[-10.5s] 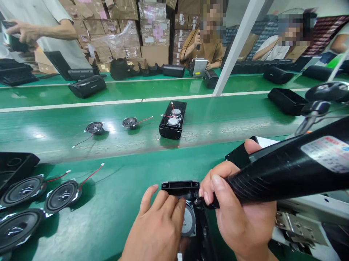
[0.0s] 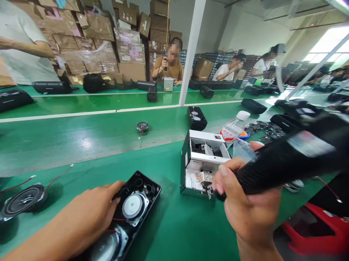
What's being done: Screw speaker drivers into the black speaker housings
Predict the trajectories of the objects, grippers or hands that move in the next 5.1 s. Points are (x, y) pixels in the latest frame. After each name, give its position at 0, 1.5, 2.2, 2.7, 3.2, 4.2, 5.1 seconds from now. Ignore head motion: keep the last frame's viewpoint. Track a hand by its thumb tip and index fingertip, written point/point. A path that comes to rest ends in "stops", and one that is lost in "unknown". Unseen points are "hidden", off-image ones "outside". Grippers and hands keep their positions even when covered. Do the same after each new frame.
black electric screwdriver: (284, 159) (188, 174) (199, 173) (175, 164) (290, 178) (287, 186) (192, 222)
black speaker housing: (124, 221) (151, 224) (147, 230) (147, 228) (153, 221) (152, 221) (153, 228)
speaker driver with red wire: (134, 207) (151, 218) (151, 215) (148, 213) (152, 207) (152, 207) (155, 208)
left hand: (117, 195)/(126, 191) (140, 230)/(140, 237) (134, 225)/(144, 207) (130, 215)/(140, 205) (134, 208)/(143, 198) (131, 205)/(144, 199) (137, 214)/(148, 202)
right hand: (218, 167)/(241, 146) (162, 174)/(181, 150) (150, 187)/(160, 167) (151, 181)/(158, 176) (241, 162)/(285, 146) (232, 168)/(275, 151) (175, 215)/(184, 233)

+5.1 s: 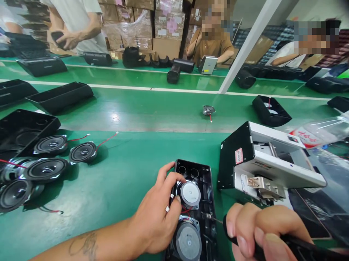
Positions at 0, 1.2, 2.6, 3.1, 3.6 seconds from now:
black electric screwdriver: (294, 248) (315, 235) hidden hidden outside
left hand: (174, 194)/(185, 187) (174, 185)/(182, 181) (174, 195)/(185, 185) (175, 195)/(186, 185) (175, 188)/(185, 182)
right hand: (265, 227)/(262, 249) (226, 208)/(221, 207) unknown

